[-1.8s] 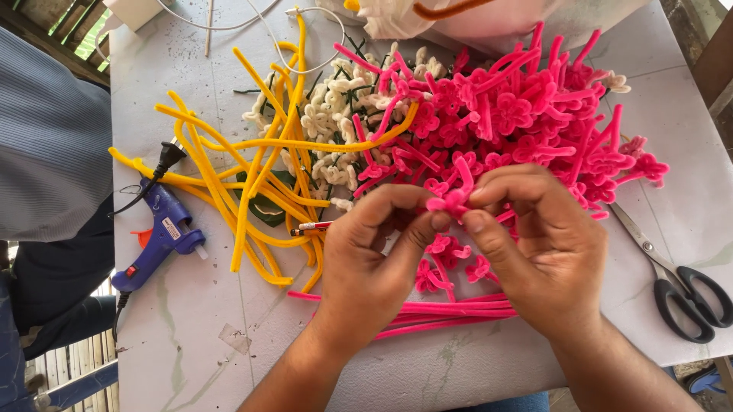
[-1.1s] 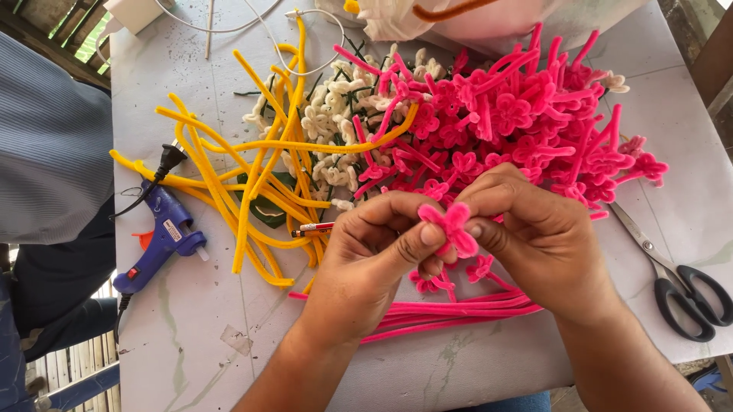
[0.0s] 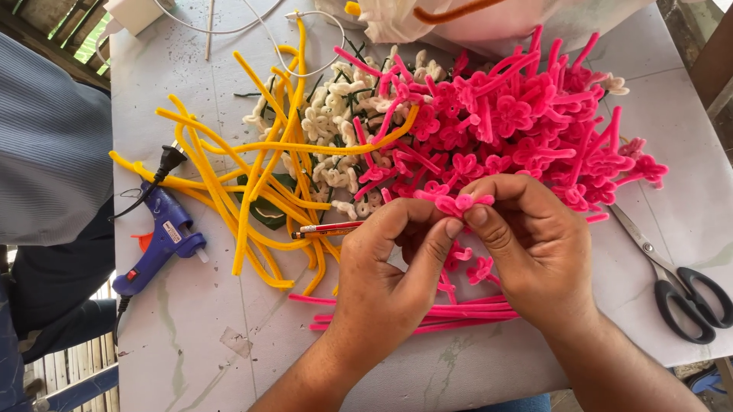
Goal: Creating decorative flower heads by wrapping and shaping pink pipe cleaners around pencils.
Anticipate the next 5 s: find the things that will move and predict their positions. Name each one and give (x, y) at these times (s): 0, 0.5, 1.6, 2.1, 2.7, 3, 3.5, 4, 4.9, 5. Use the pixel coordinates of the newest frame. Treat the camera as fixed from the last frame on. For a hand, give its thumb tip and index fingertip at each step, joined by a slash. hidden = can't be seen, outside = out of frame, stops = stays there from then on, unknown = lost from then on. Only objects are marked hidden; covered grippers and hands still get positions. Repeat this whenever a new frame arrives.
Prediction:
pink pipe cleaner flower: (460, 205) (463, 210) (459, 210) (462, 234) (456, 214) (461, 228) (457, 219) (461, 223) (461, 218) (460, 212)
left hand: (455, 222)/(445, 237) (445, 216)/(441, 224) (450, 220)/(451, 217) (456, 246)/(453, 245) (444, 217)/(447, 208) (449, 238)/(453, 234) (442, 221)/(440, 221) (451, 239)/(451, 227) (449, 231)/(451, 219) (448, 221)/(446, 218)
right hand: (472, 210)/(468, 199) (470, 217)/(464, 212) (466, 227)/(458, 210) (467, 239)/(469, 241) (475, 218)/(472, 211) (470, 233)/(468, 232) (472, 226)/(466, 214) (471, 230)/(468, 227) (471, 225)/(479, 208) (476, 222)/(482, 197)

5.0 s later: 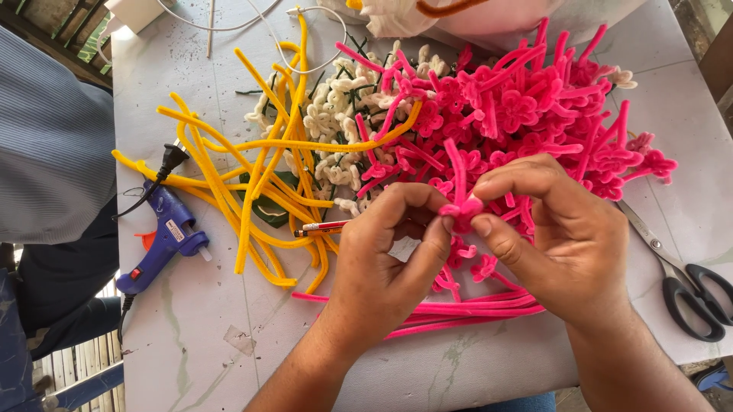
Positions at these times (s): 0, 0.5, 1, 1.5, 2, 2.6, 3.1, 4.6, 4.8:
pink pipe cleaner flower: (462, 211) (464, 220) (466, 241) (472, 229) (477, 233) (484, 238) (483, 238) (490, 245) (485, 235)
left hand: (449, 220)/(447, 217) (455, 231)/(454, 221) (459, 248)/(453, 246) (456, 235)/(451, 237) (473, 244)/(462, 242) (477, 247)/(469, 251) (478, 247)/(469, 251) (482, 244)/(475, 248) (463, 232)/(460, 233)
right hand: (478, 220)/(484, 195) (472, 227)/(470, 227) (478, 246)/(475, 246) (483, 234)/(486, 232) (481, 242)/(485, 241) (487, 246)/(498, 251) (491, 245)/(496, 253) (509, 245)/(503, 254) (555, 271)/(534, 264)

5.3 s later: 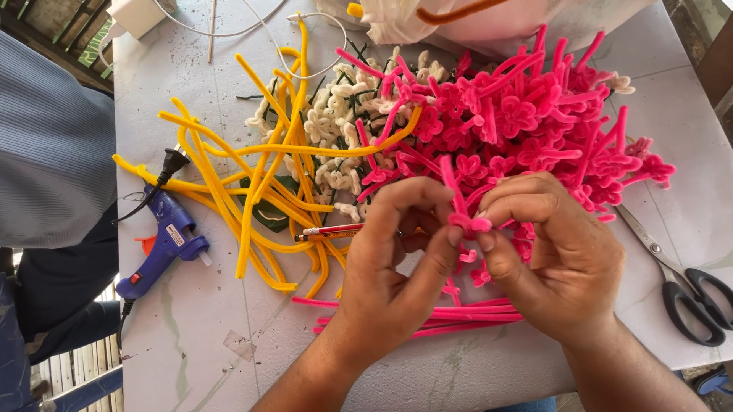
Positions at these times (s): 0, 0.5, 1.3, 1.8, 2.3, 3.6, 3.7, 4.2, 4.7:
pink pipe cleaner flower: (468, 223) (464, 238) (455, 218) (451, 219) (458, 237) (466, 228) (468, 239) (491, 276) (461, 247)
left hand: (456, 229)/(449, 201) (455, 246)/(458, 239) (437, 221)/(432, 229) (453, 231)/(462, 216) (445, 229)/(465, 236) (455, 237)/(474, 222) (458, 243)/(467, 227) (484, 284)/(479, 265) (475, 268)/(479, 250)
right hand: (484, 227)/(484, 224) (466, 234)/(471, 238) (505, 218)/(476, 213) (500, 206)/(478, 196) (469, 233)/(470, 230) (486, 228)/(487, 222) (495, 231)/(487, 232) (495, 287)/(505, 262) (477, 263)/(473, 231)

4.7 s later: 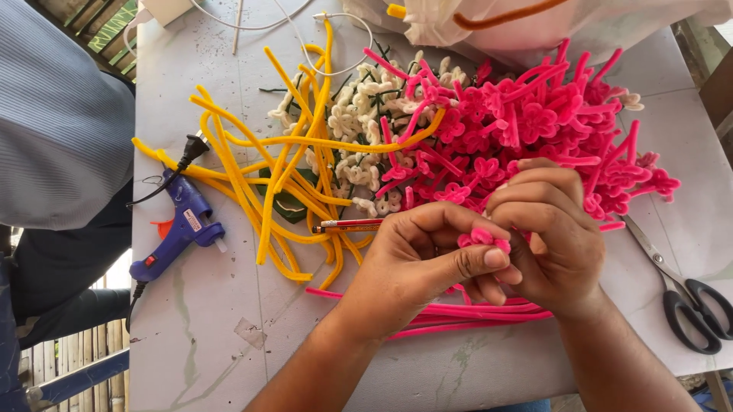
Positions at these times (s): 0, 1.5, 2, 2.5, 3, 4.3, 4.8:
pink pipe cleaner flower: (483, 240) (478, 223) (492, 210) (487, 210) (495, 215) hidden hidden
bunch of pencils: (353, 225) (353, 225) (353, 225) (353, 225) (353, 225) (353, 225) (391, 222)
left hand: (498, 260)/(501, 244) (482, 226)/(490, 207) (461, 211)/(487, 176) (484, 223)/(473, 203) (485, 226)/(484, 219) (356, 165)/(370, 161) (366, 208)/(366, 217)
right hand: (500, 256)/(493, 227) (492, 212)/(476, 203) (508, 199)/(494, 194) (532, 213)/(520, 201) (515, 214)/(505, 214) (427, 313)/(415, 296) (444, 314)/(443, 300)

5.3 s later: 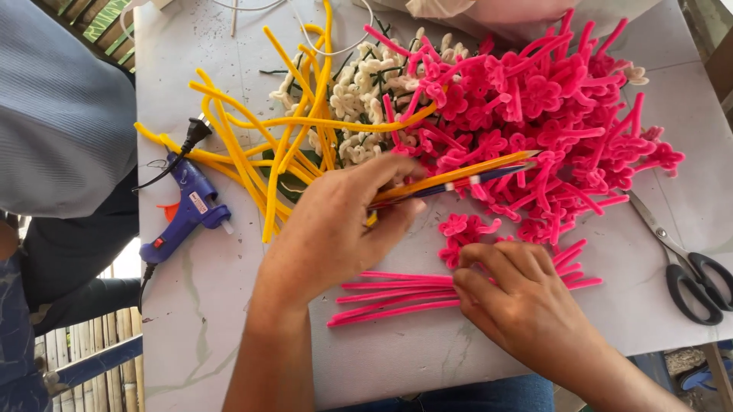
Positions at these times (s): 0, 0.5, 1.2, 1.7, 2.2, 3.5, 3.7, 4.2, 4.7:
bunch of pencils: (447, 183) (450, 183) (480, 226) (486, 226) (520, 254) (570, 246) (500, 162) (531, 197) (575, 246)
pink pipe cleaner: (441, 294) (516, 261) (560, 213) (555, 216) (554, 245) (521, 228) (474, 187) (485, 209) (546, 251)
left hand: (418, 207)/(422, 185) (422, 195)/(419, 191) (439, 189)/(458, 228) (457, 228)/(465, 227) (466, 244)/(464, 245) (462, 239)/(475, 229) (430, 185)/(433, 179) (454, 210)/(456, 210) (471, 241)/(478, 239)
right hand: (459, 296)/(457, 277) (534, 267)/(528, 260) (556, 212)/(553, 212) (557, 211)/(552, 219) (629, 256)/(585, 230) (517, 136)/(483, 145) (485, 271)/(487, 268) (467, 211)/(479, 222) (543, 170)/(502, 192)

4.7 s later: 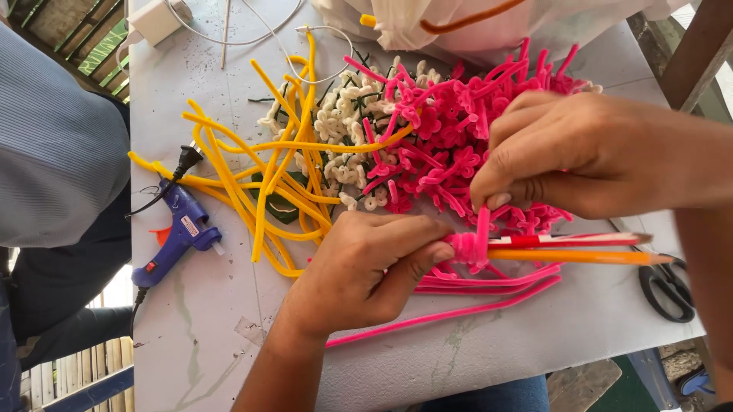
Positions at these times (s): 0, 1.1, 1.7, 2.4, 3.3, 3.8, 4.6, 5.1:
bunch of pencils: (538, 248) (501, 148) (478, 170) (447, 239) (528, 182) (469, 179) (384, 198) (429, 189)
pink pipe cleaner: (470, 245) (466, 180) (451, 212) (456, 208) (462, 216) (427, 194) (599, 174) (450, 199)
left hand: (444, 248)/(451, 247) (445, 207)/(456, 171) (448, 225)/(443, 214) (449, 219)/(460, 238) (456, 236)/(444, 244) (416, 203)/(393, 211) (337, 215)/(315, 232) (433, 204)/(425, 199)
right hand: (508, 181)/(473, 203) (476, 186)/(489, 223) (448, 234)/(446, 218) (450, 215)/(472, 217) (479, 225)/(474, 244) (520, 224)/(507, 248) (618, 150)/(595, 150) (456, 193)/(439, 193)

